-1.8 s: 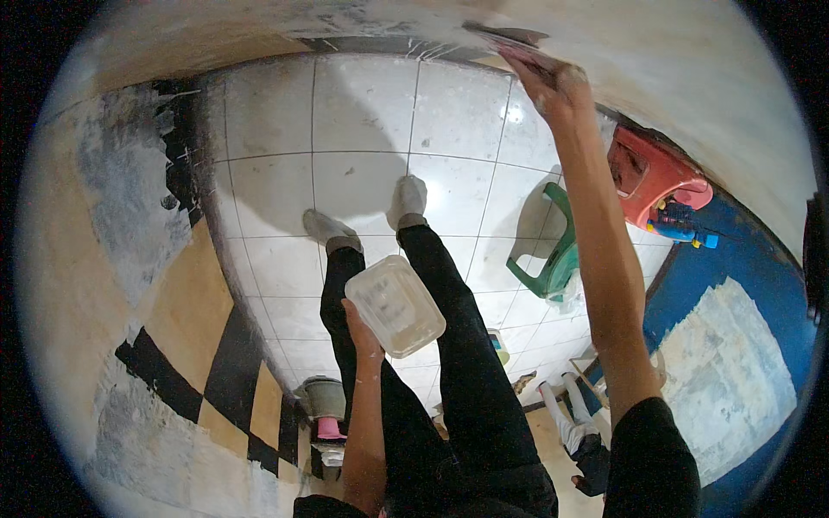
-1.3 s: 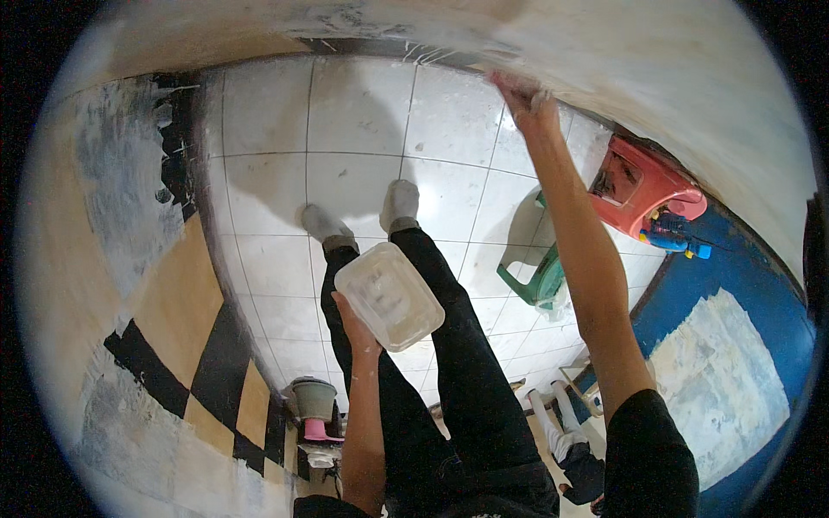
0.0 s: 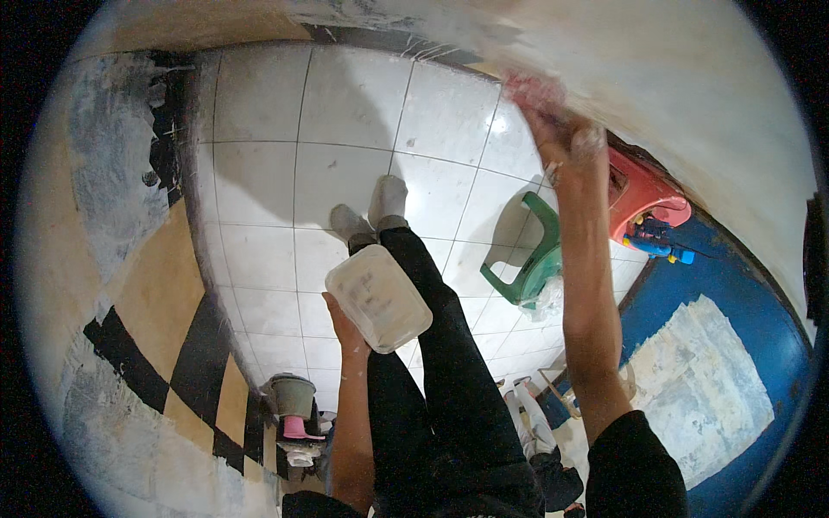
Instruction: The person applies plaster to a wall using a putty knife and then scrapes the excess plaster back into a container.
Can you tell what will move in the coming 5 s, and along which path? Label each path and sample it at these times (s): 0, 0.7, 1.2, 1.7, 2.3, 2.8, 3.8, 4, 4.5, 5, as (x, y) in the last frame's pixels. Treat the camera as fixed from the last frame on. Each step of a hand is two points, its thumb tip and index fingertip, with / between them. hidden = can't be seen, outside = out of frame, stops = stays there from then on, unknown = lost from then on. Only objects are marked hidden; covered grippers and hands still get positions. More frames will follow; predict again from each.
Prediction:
red plastic putty scraper: (536, 95) (540, 60) (539, 72) (545, 119) (512, 92) (547, 73) (554, 121) (523, 93) (568, 82) (469, 48)
right hand: (548, 95)/(531, 88) (539, 68)/(531, 56) (565, 65)/(543, 58) (564, 108)/(544, 97) (532, 90)/(507, 80) (559, 78)/(543, 66) (565, 121)/(553, 107) (539, 87)/(520, 76) (587, 101)/(570, 84) (485, 44)/(469, 38)

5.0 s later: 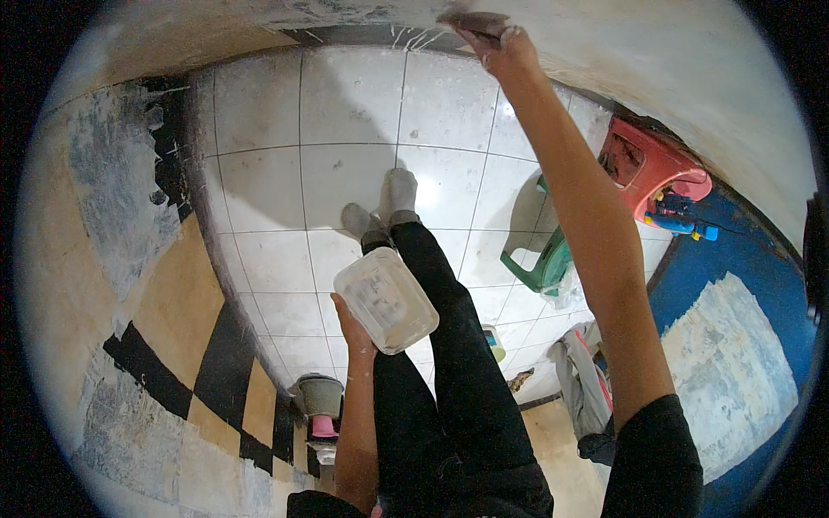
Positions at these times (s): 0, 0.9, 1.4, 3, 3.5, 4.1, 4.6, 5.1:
translucent white plastic plaster tub: (386, 300) (434, 294) (463, 297) (467, 297) (476, 293) (483, 290) (475, 295) (465, 298)
red plastic putty scraper: (479, 28) (574, 88) (571, 107) (591, 63) (569, 70) (559, 63) (615, 110) (538, 39)
left hand: (330, 295)/(358, 276) (381, 288)/(405, 268) (413, 295)/(432, 274) (419, 299)/(435, 277) (427, 292)/(443, 272) (434, 288)/(451, 268) (425, 296)/(445, 275) (417, 300)/(437, 281)
right hand: (495, 23)/(478, 19) (595, 82)/(576, 74) (587, 107)/(569, 98) (609, 58)/(589, 48) (584, 58)/(567, 52) (573, 54)/(559, 43) (631, 112)/(611, 97) (559, 23)/(539, 12)

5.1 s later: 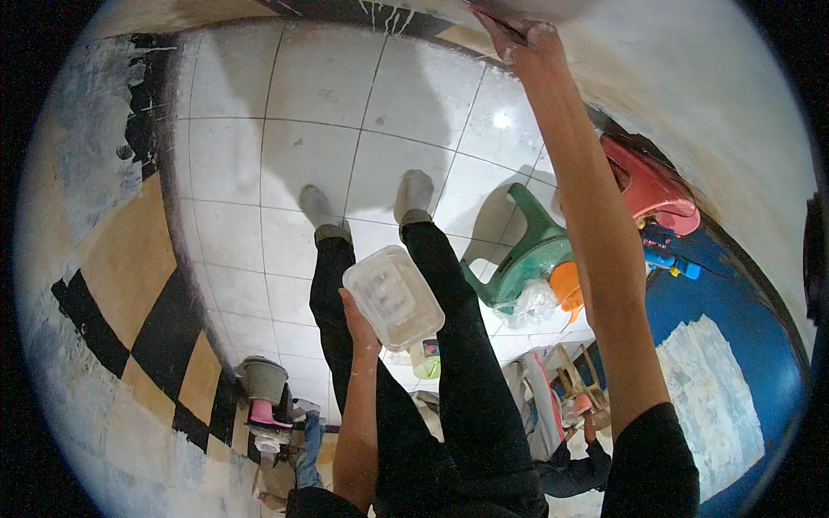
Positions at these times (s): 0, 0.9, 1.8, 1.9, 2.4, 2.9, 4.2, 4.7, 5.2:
translucent white plastic plaster tub: (394, 298) (391, 271) (406, 271) (409, 269) (414, 273) (417, 273) (393, 263) (398, 265) (401, 269)
red plastic putty scraper: (501, 22) (522, 12) (617, 145) (596, 127) (606, 134) (612, 85) (444, 13) (467, 28) (522, 62)
left hand: (340, 292)/(368, 276) (338, 255)/(370, 246) (355, 255)/(386, 246) (360, 253)/(389, 243) (367, 255)/(394, 247) (370, 256)/(398, 250) (340, 249)/(373, 242) (345, 246)/(379, 240) (349, 249)/(383, 244)
right hand: (526, 5)/outside (541, 3)/outside (631, 150)/(617, 133) (605, 126)/(591, 114) (620, 138)/(604, 119) (650, 106)/(625, 85) outside (478, 17)/(459, 11) (531, 43)/(520, 38)

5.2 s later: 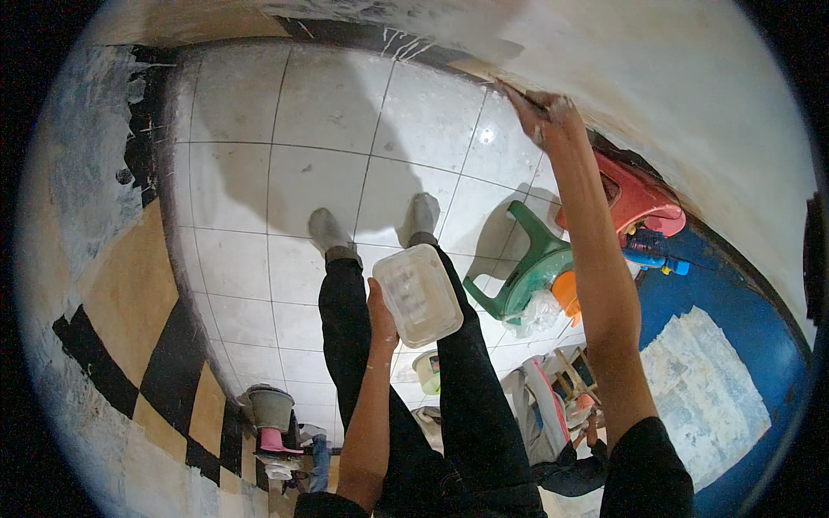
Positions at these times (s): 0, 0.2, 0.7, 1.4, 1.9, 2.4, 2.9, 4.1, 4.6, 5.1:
translucent white plastic plaster tub: (418, 295) (417, 298) (425, 298) (422, 299) (431, 296) (438, 297) (434, 301) outside outside (703, 481)
red plastic putty scraper: (523, 96) (566, 48) (503, 72) (566, 149) (619, 153) (620, 138) (638, 149) outside outside (715, 499)
left hand: (368, 282)/(397, 273) (368, 284)/(396, 276) (377, 283)/(404, 275) (379, 284)/(403, 277) (389, 283)/(410, 276) (397, 281)/(418, 275) (391, 287)/(414, 279) outside outside (717, 509)/(739, 458)
right hand: (533, 79)/(521, 73) (582, 69)/(570, 59) (504, 64)/(492, 56) (599, 148)/(574, 142) (628, 160)/(615, 144) (624, 141)/(609, 128) (632, 171)/(634, 161) outside outside/(698, 514) (723, 488)/(728, 481)

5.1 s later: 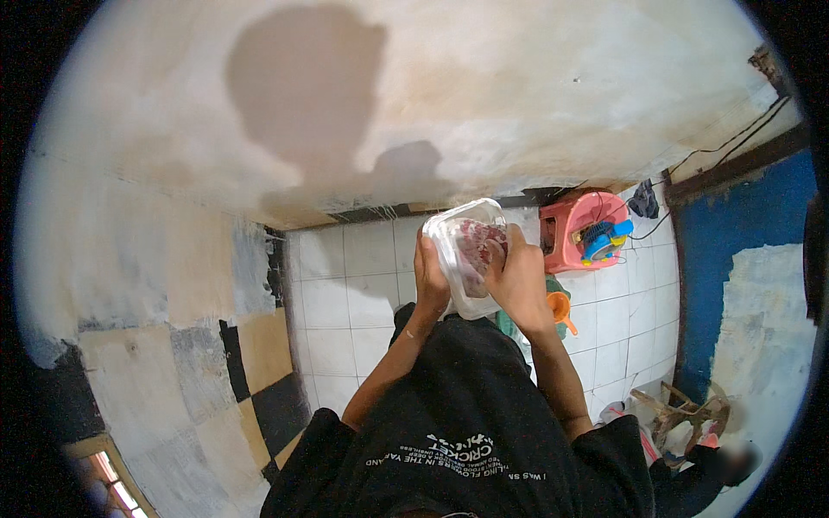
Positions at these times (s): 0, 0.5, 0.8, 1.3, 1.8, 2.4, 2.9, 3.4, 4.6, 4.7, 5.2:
translucent white plastic plaster tub: (469, 256) (461, 242) (440, 245) (422, 257) (408, 265) (397, 267) (398, 266) (401, 267) (389, 259) (385, 258) (384, 256)
red plastic putty scraper: (479, 253) (462, 240) (474, 239) (453, 253) (439, 263) (406, 268) (399, 260) (390, 261) (396, 255) (392, 253) (385, 257)
left hand: (424, 237)/(445, 222) (415, 225)/(434, 205) (392, 224)/(411, 204) (377, 241)/(396, 216) (364, 249)/(382, 222) (353, 251)/(375, 225) (354, 242)/(380, 225) (358, 239)/(386, 225) (340, 227)/(371, 213) (338, 230)/(368, 211) (334, 231)/(370, 214)
right hand: (499, 247)/(505, 243) (482, 237)/(488, 231) (487, 241)/(498, 235) (471, 251)/(477, 251) (458, 259)/(465, 261) (429, 264)/(436, 268) (420, 262)/(426, 259) (410, 269)/(413, 257) (420, 257)/(423, 250) (414, 256)/(419, 252) (403, 261)/(411, 256)

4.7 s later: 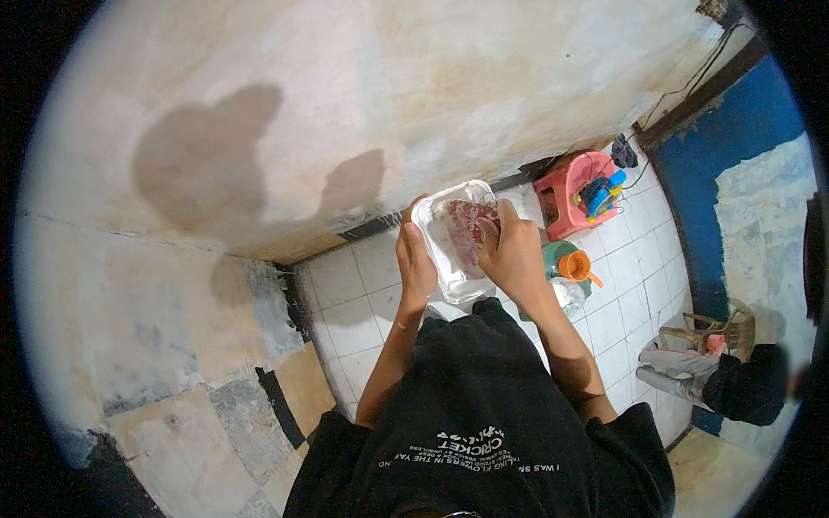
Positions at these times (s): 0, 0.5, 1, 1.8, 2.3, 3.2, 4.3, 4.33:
translucent white plastic plaster tub: (459, 241) (456, 239) (442, 234) (441, 238) (442, 239) (433, 231) stops
red plastic putty scraper: (471, 231) (462, 238) (479, 237) (495, 236) (491, 241) (509, 246) (477, 267) (477, 268)
left hand: (408, 223)/(426, 202) (403, 226)/(427, 205) (384, 227)/(404, 204) (383, 233)/(397, 204) (384, 238)/(400, 207) (378, 246)/(381, 210) (369, 261)/(367, 214) (371, 261)/(367, 214)
right hand: (493, 228)/(498, 223) (481, 237)/(488, 230) (501, 246)/(505, 236) (513, 239)/(520, 239) (513, 245)/(518, 244) (528, 260)/(529, 256) (490, 274)/(500, 277) (489, 275)/(499, 278)

